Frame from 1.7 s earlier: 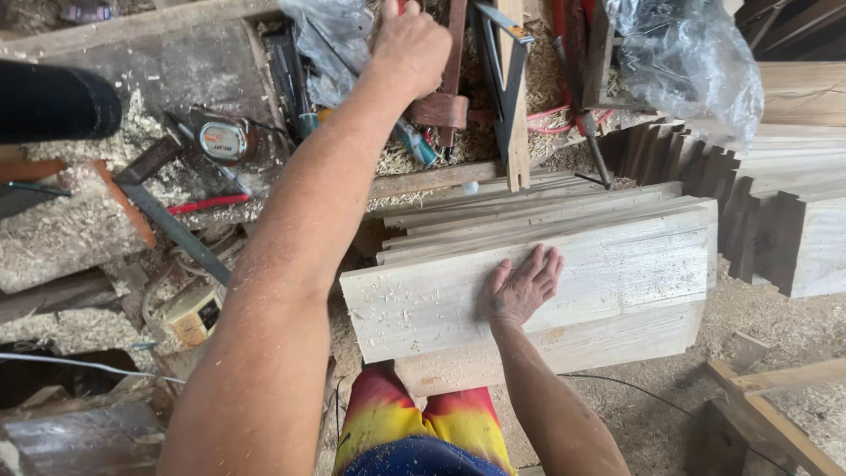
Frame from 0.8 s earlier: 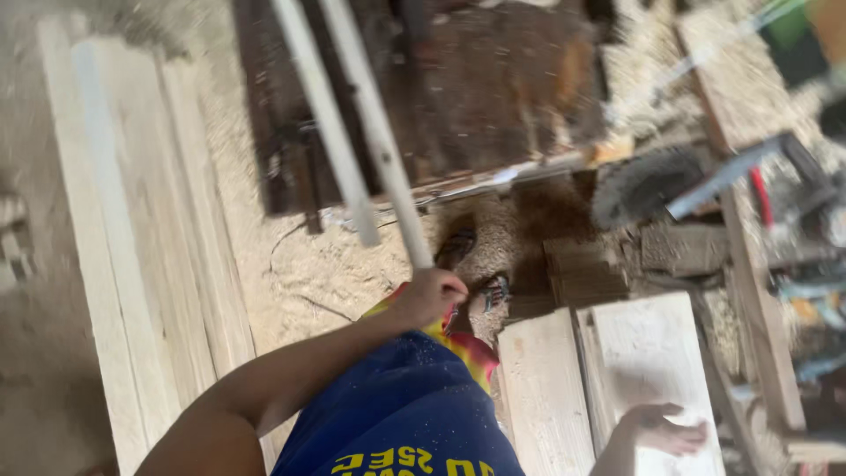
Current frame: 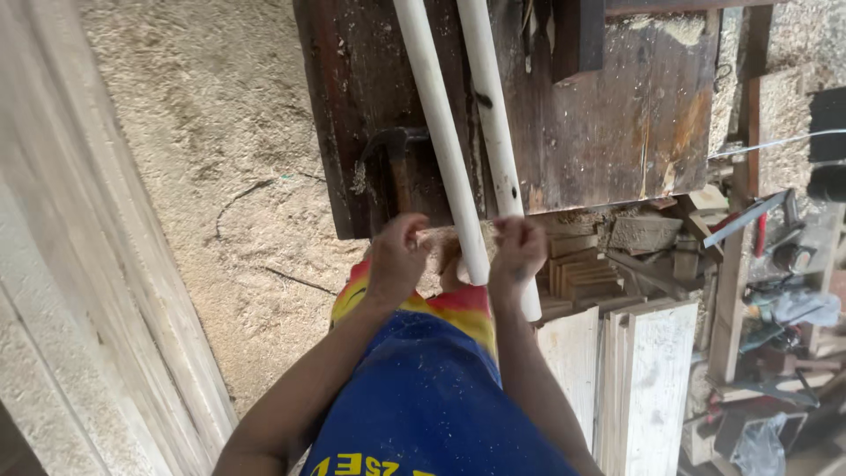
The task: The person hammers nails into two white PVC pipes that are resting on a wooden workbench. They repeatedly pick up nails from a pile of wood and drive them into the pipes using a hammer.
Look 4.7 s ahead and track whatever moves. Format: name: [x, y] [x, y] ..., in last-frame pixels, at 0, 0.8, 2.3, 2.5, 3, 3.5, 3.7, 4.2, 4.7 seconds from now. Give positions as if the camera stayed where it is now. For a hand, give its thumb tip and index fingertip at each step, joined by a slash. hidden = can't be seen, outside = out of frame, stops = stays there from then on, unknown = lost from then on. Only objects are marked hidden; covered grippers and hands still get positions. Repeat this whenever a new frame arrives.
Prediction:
claw hammer with wooden handle: [399, 169] [394, 165] [475, 114] [482, 123] [465, 96] [457, 111] [448, 109] [467, 106] [483, 95]
white pipe with two dark spots: [489, 103] [489, 103] [506, 109] [517, 113] [510, 92] [507, 101] stops
left hand: [436, 243]/[424, 220] [420, 195]/[410, 186] [480, 141]/[469, 124] [492, 141]/[478, 114] [469, 130]/[457, 126] [457, 124]/[452, 101] [455, 121]/[446, 94] [472, 116]/[471, 86] [485, 125]/[498, 81]
right hand: [515, 219]/[508, 221] [524, 103]/[524, 98] [490, 107]/[507, 95] [493, 98]/[514, 102] [498, 90]/[524, 80] [497, 97]/[520, 93] [492, 109]/[523, 94] [491, 107]/[512, 109] [496, 111]/[524, 98]

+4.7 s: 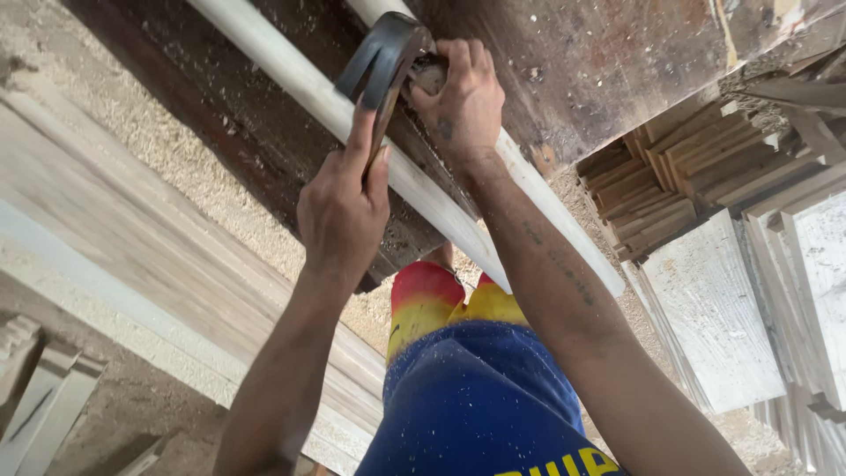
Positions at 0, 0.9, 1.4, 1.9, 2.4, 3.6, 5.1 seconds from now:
claw hammer with wooden handle: [378, 93] [343, 138] [374, 120] [384, 148] [316, 140] [357, 80] [382, 24]
left hand: [386, 153]/[358, 98] [361, 180]/[323, 147] [371, 183]/[347, 136] [359, 184]/[357, 154] [343, 188]/[312, 155] [380, 120]/[366, 98] [392, 67]/[347, 49]
right hand: [418, 84]/[442, 48] [408, 58]/[439, 44] [409, 79]/[434, 46] [413, 87]/[432, 45] [394, 64]/[436, 52] [415, 100]/[432, 56] [422, 75]/[432, 44]

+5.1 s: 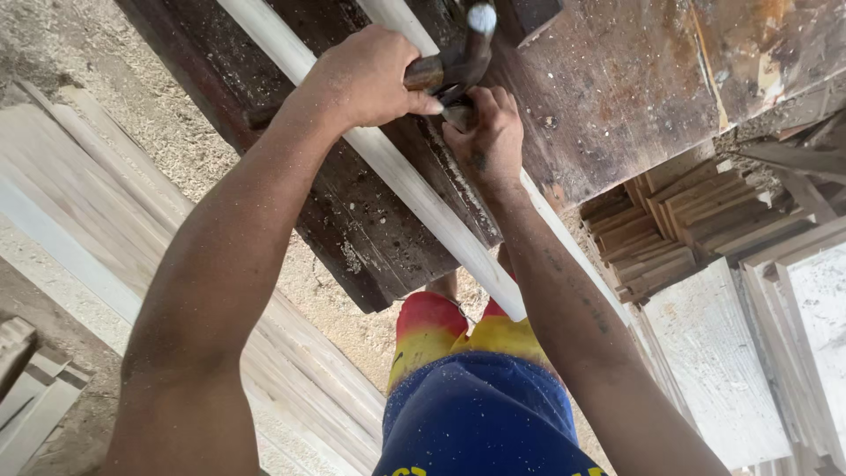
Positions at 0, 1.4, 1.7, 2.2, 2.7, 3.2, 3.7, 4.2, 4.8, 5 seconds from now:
claw hammer with wooden handle: [430, 73] [401, 124] [415, 127] [394, 152] [417, 156] [434, 156] [355, 227] [372, 268] stops
white pipe with long dark slot: [370, 145] [370, 145] [370, 145] [370, 145] [370, 145] [370, 145] [370, 145] [370, 145] [376, 194] [409, 218]
white pipe with two dark spots: [456, 103] [455, 101] [452, 100] [453, 98] [451, 116] [452, 105] [450, 107] [435, 122] stops
left hand: [434, 108]/[397, 90] [414, 193]/[389, 144] [416, 180]/[395, 130] [437, 187]/[388, 153] [437, 195]/[419, 168] [429, 189]/[422, 155] [392, 246]/[342, 222] [385, 291]/[357, 278] [436, 322]/[455, 274] [433, 295]/[454, 254]
right hand: [455, 118]/[467, 93] [455, 135]/[466, 104] [451, 120]/[465, 87] [457, 121]/[472, 85] [455, 122]/[466, 96] [442, 121]/[466, 88] [463, 162]/[485, 109] [496, 329]/[524, 290] [536, 354]/[502, 365] [570, 377]/[537, 396]

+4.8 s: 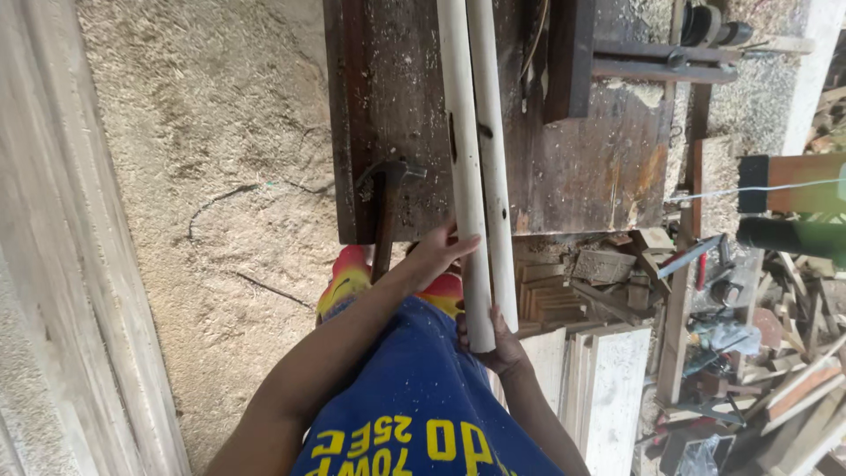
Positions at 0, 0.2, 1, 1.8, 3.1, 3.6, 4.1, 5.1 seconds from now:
white pipe with long dark slot: [463, 145] [475, 172] [482, 234] [462, 177] hidden hidden [458, 189] [442, 141]
left hand: [475, 240]/[476, 227] [493, 216]/[488, 211] [494, 269]/[492, 257] [465, 263]/[454, 258] unknown
right hand: [503, 304]/[465, 314] [513, 330]/[483, 342] [516, 401]/[491, 403] [468, 315]/[456, 323] [659, 385]/[659, 386] unknown

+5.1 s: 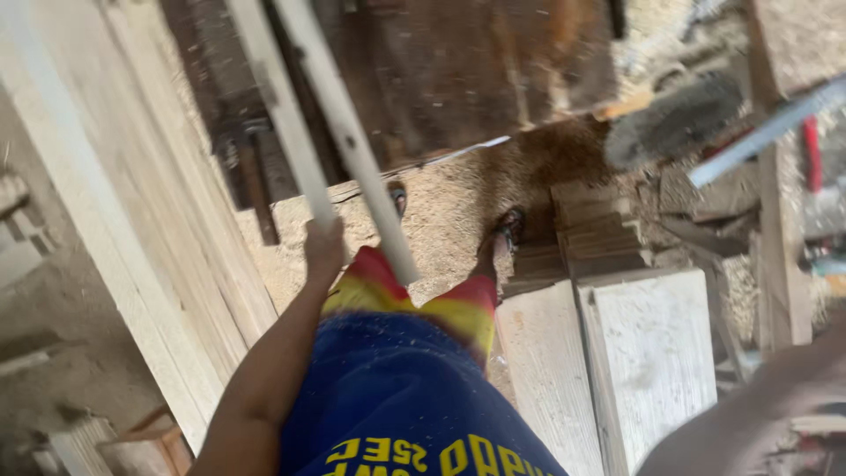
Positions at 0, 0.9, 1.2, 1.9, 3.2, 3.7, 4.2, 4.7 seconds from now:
claw hammer with wooden handle: [251, 169] [245, 168] [237, 173] [165, 78] [176, 115] [197, 115] [236, 101] [174, 104]
white pipe with long dark slot: [282, 99] [233, 88] [233, 88] [233, 88] [244, 73] [257, 81] stops
left hand: [338, 223]/[323, 225] [260, 199]/[243, 179] [248, 200]/[250, 186] [178, 137]/[159, 90] [189, 152]/[204, 140] [214, 140]/[212, 126] [242, 125]/[243, 121] [203, 111]/[207, 109]

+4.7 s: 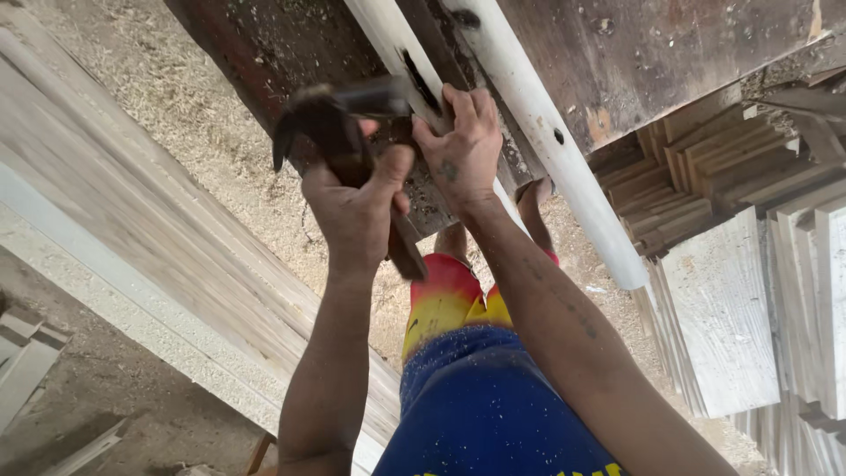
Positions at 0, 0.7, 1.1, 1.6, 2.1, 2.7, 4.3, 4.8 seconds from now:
claw hammer with wooden handle: [354, 159] [414, 111] [407, 121] [405, 121] [389, 117] [325, 103] hidden hidden
white pipe with long dark slot: [416, 77] [412, 61] [426, 61] [420, 64] [426, 59] [419, 70] hidden hidden
left hand: [394, 154]/[389, 147] [426, 120]/[405, 95] [435, 115]/[420, 91] [424, 118]/[404, 99] [408, 114]/[392, 94] [375, 106]/[355, 92] unknown

